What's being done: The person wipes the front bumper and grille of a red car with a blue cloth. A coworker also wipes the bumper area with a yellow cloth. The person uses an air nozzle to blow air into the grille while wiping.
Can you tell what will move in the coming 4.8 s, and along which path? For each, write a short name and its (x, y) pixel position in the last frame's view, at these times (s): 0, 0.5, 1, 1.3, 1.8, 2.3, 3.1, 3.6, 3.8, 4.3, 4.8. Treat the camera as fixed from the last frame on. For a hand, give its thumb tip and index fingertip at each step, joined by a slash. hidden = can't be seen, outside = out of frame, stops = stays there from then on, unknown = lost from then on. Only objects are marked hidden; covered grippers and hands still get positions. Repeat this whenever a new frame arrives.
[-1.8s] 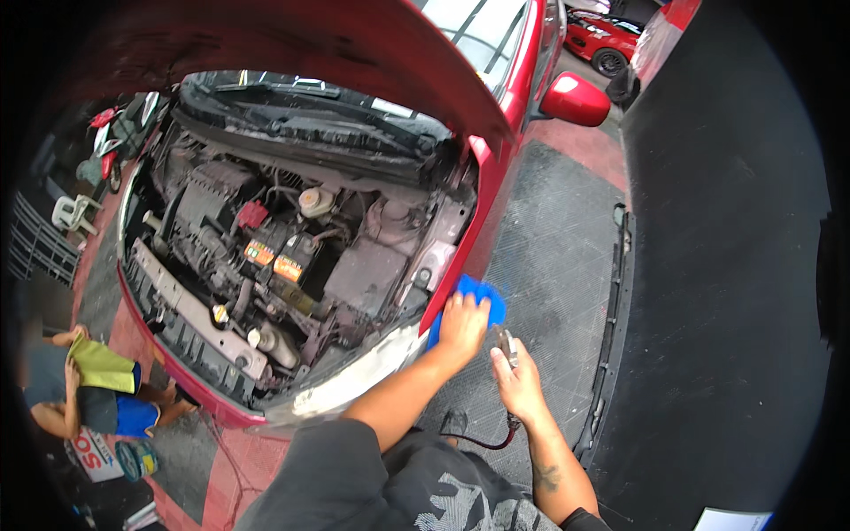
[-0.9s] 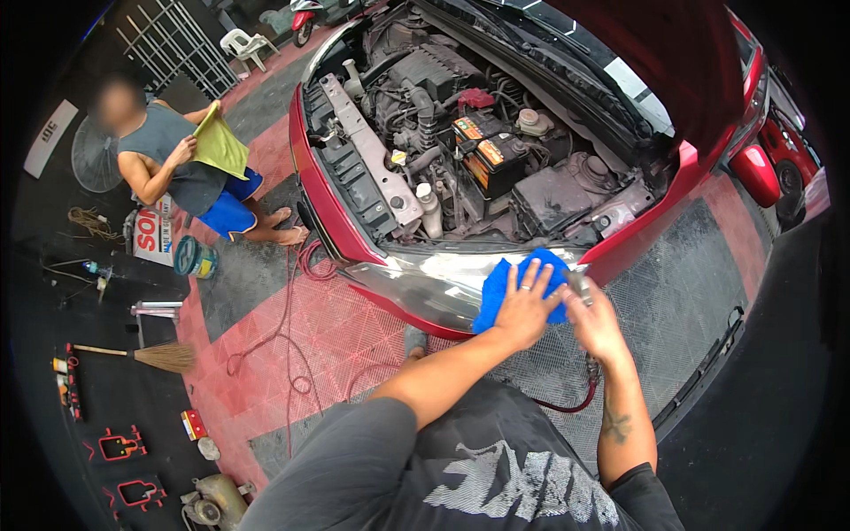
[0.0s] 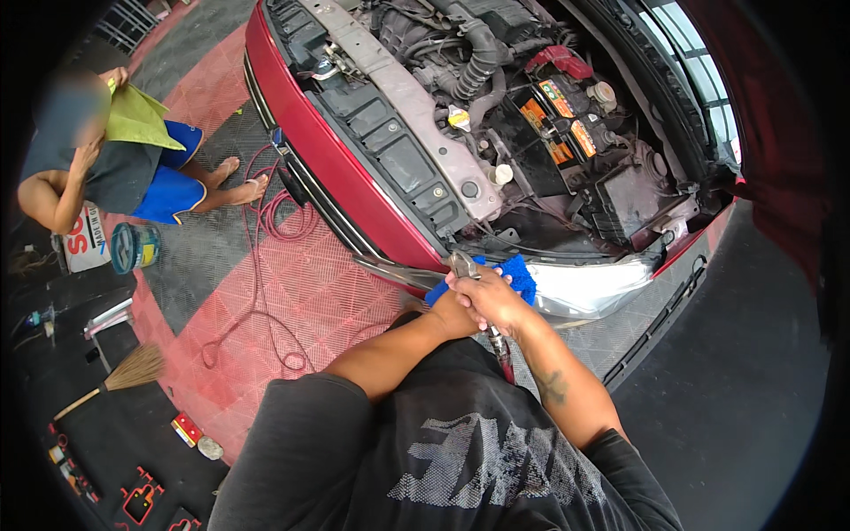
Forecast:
blue microfiber cloth: (494, 283) (453, 281) (350, 201) (441, 276) (338, 238) (391, 221) (348, 161) (316, 110) (302, 88) (282, 48) (260, 20)
metal air nozzle with red hose: (466, 271) (524, 295) (499, 306) (492, 284) (358, 156) (439, 264) (306, 99) (279, 54) (273, 44) (260, 14) (268, 36)
left hand: (484, 321)/(499, 302) (462, 302)/(473, 282) (385, 228)/(395, 218) (449, 294)/(456, 278) (364, 196)/(375, 183) (393, 241)/(409, 218) (335, 178)/(352, 167) (294, 121)/(310, 113) (279, 101)/(294, 93) (266, 59)/(280, 47) (254, 33)/(273, 10)
right hand: (459, 283)/(453, 283) (513, 305)/(507, 305) (488, 309)/(479, 302) (475, 285)/(471, 291) (343, 162)/(349, 164) (430, 241)/(424, 251) (294, 105)/(294, 105) (265, 56)/(268, 58) (259, 48)/(260, 52) (248, 19)/(252, 21) (257, 43)/(268, 41)

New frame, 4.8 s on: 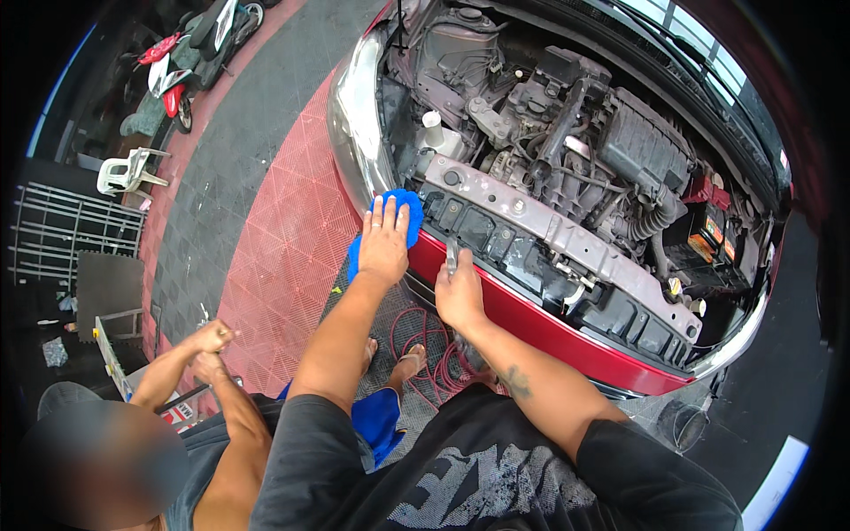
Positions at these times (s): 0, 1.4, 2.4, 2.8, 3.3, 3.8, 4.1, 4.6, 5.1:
blue microfiber cloth: (392, 223) (508, 334) (443, 252) (412, 237) (405, 239) (425, 243) (440, 233) (419, 281) (386, 329)
metal air nozzle with red hose: (452, 256) (538, 308) (472, 248) (437, 227) (429, 227) (445, 249) (424, 238) (398, 199) (408, 221)
left hand: (397, 243)/(401, 204) (510, 314)/(520, 291) (455, 275)/(448, 236) (442, 272)/(426, 224) (443, 271)/(435, 231) (458, 296)/(451, 252) (442, 284)/(441, 262) (424, 292)/(439, 266) (370, 304)/(375, 292)
right hand: (443, 271)/(455, 262) (529, 319)/(530, 316) (470, 259)/(476, 250) (424, 239)/(430, 232) (420, 233)/(417, 221) (433, 268)/(425, 245) (403, 245)/(403, 242) (386, 207)/(384, 207) (394, 238)/(396, 233)

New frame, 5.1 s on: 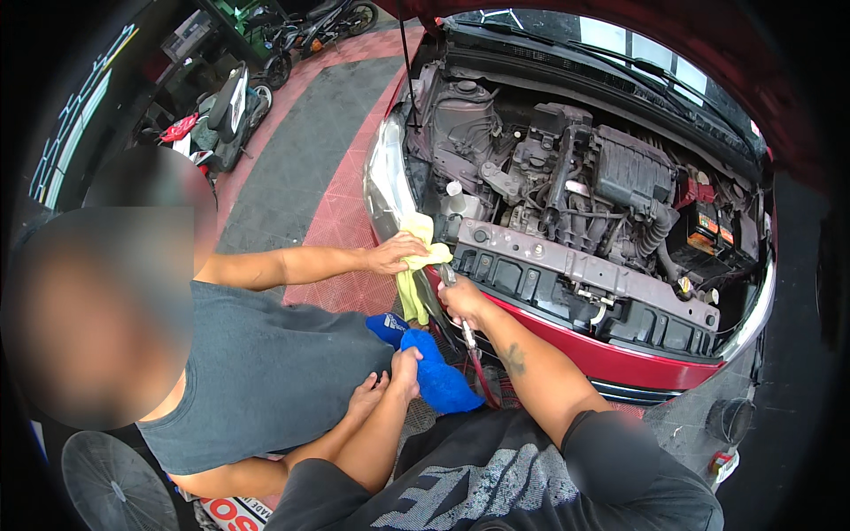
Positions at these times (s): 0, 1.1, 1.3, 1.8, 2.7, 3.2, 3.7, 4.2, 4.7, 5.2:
blue microfiber cloth: (438, 376) (459, 285) (522, 312) (549, 340) (657, 356) (504, 328) (499, 400) (480, 300) (529, 405) (460, 489)
metal air nozzle with red hose: (448, 277) (562, 345) (622, 356) (695, 369) (691, 380) (644, 357) (579, 344) (576, 350) (541, 312) (507, 298)
left hand: (422, 355)/(425, 345) (487, 320)/(479, 291) (546, 345)/(547, 319) (528, 323)/(525, 317) (670, 384)/(677, 360) (518, 352)/(515, 333) (493, 388)/(483, 379) (501, 331)/(500, 294) (508, 390)/(509, 383) (468, 486)/(450, 483)
right hand: (438, 293)/(439, 289) (557, 351)/(560, 336) (618, 367)/(622, 357) (694, 377)/(695, 369) (687, 390)/(679, 381) (639, 371)/(634, 364) (573, 355)/(566, 346) (570, 362)/(568, 357) (538, 322)/(536, 318) (499, 314)/(501, 312)

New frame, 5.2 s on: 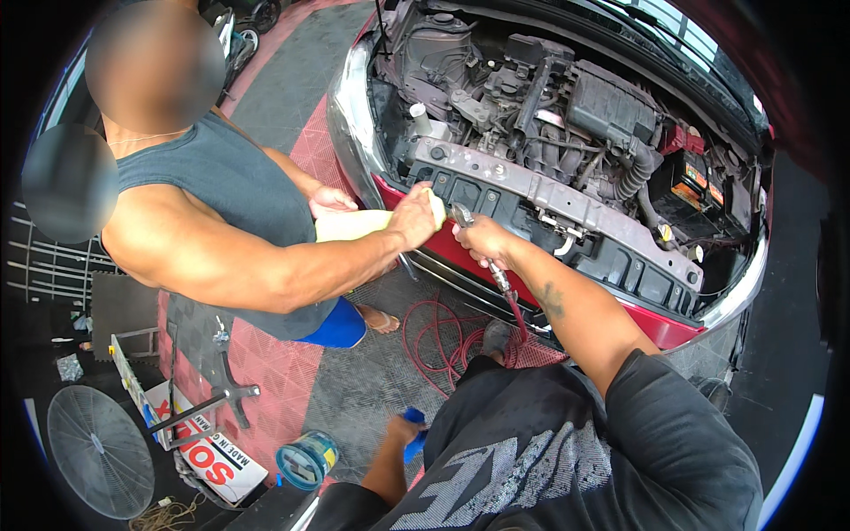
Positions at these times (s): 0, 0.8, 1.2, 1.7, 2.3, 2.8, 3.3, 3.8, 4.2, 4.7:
blue microfiber cloth: (416, 430) (427, 367) (414, 432) (431, 419) (411, 433) (441, 367) (418, 423) (444, 441) (437, 460) (441, 460)
metal air nozzle with red hose: (462, 216) (497, 234) (452, 219) (404, 188) (525, 264) (680, 346) (668, 361) (659, 354) (647, 352) (629, 344)
left hand: (424, 428)/(406, 422) (430, 380)/(417, 370) (420, 430)/(408, 422) (429, 436)/(419, 424) (415, 432)/(412, 416) (440, 370)/(438, 346) (433, 437)/(415, 416) (451, 455)/(431, 425) (453, 474)/(427, 446) (455, 473)/(430, 447)
right hand: (452, 233)/(456, 231) (486, 242)/(486, 240) (443, 236)/(442, 232) (393, 205)/(395, 204) (519, 270)/(520, 269) (669, 344)/(668, 341) (661, 360)/(657, 369) (651, 359)/(647, 362) (640, 360)/(638, 351) (623, 354)/(620, 349)

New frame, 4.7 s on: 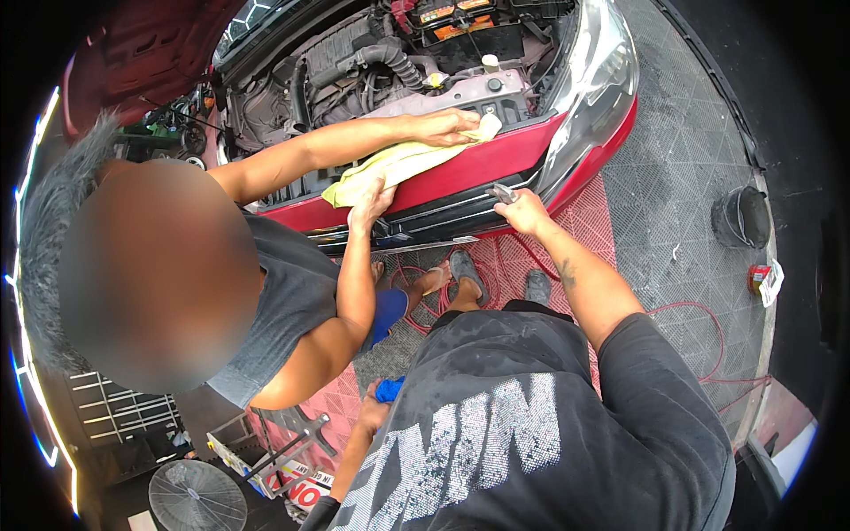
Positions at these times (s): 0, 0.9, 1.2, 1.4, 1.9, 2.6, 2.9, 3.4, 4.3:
metal air nozzle with red hose: (503, 195) (550, 192) (532, 198) (551, 192) (498, 209) (579, 162) (548, 202) (522, 207) (469, 212)
left hand: (403, 399)/(380, 382) (394, 398)/(378, 383) (394, 396)/(380, 383) (395, 401)/(382, 389) (398, 407)/(388, 398) (402, 399)/(396, 395) (402, 399)/(392, 398) (404, 399)/(398, 393) (385, 412)/(384, 404)
right hand: (497, 208)/(503, 205) (537, 208)/(539, 203) (526, 208)/(530, 211) (522, 199)/(527, 210) (488, 214)/(490, 219) (558, 165)/(561, 165) (539, 210)/(541, 205) (516, 214)/(521, 213) (460, 221)/(468, 221)

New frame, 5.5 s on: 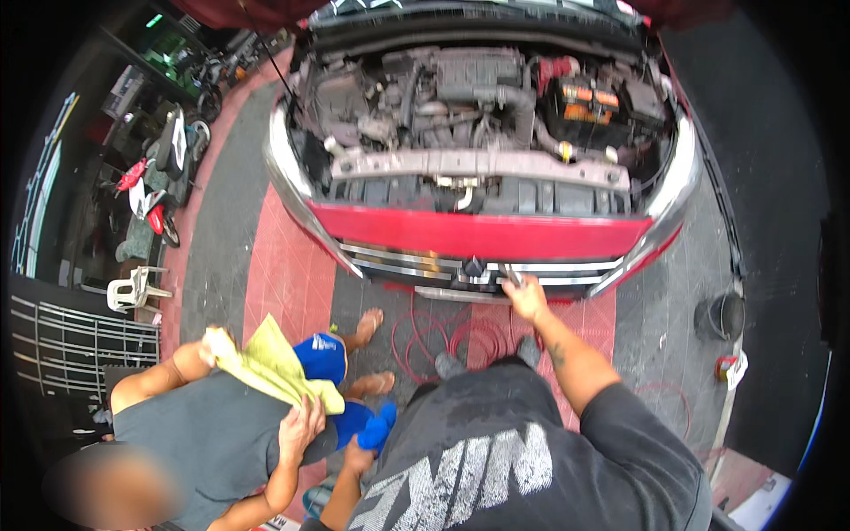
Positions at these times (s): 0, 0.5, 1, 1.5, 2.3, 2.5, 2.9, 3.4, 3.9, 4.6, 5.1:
blue microfiber cloth: (377, 427) (406, 446) (386, 440) (370, 440) (347, 439) (346, 441) (349, 440) (308, 290) (340, 236) (319, 216) (339, 230)
metal air nozzle with red hose: (513, 276) (505, 279) (491, 272) (480, 272) (454, 268) (438, 267) (417, 265) (404, 263) (377, 257) (335, 240) (350, 258)
left hand: (375, 448)/(369, 436) (402, 461)/(399, 451) (386, 452)/(386, 446) (352, 441)/(353, 436) (348, 453)/(347, 446) (350, 456)/(345, 449) (352, 450)/(347, 444) (294, 288)/(295, 286) (340, 254)/(335, 232) (323, 233)/(329, 214) (345, 249)/(346, 232)
right hand: (509, 283)/(511, 277) (499, 283)/(501, 283) (481, 278)/(487, 279) (472, 277)/(480, 278) (440, 273)/(452, 275) (428, 271)/(438, 276) (408, 267)/(416, 267) (394, 266)/(404, 271) (368, 259)/(380, 268) (329, 244)/(340, 244) (346, 273)/(358, 266)

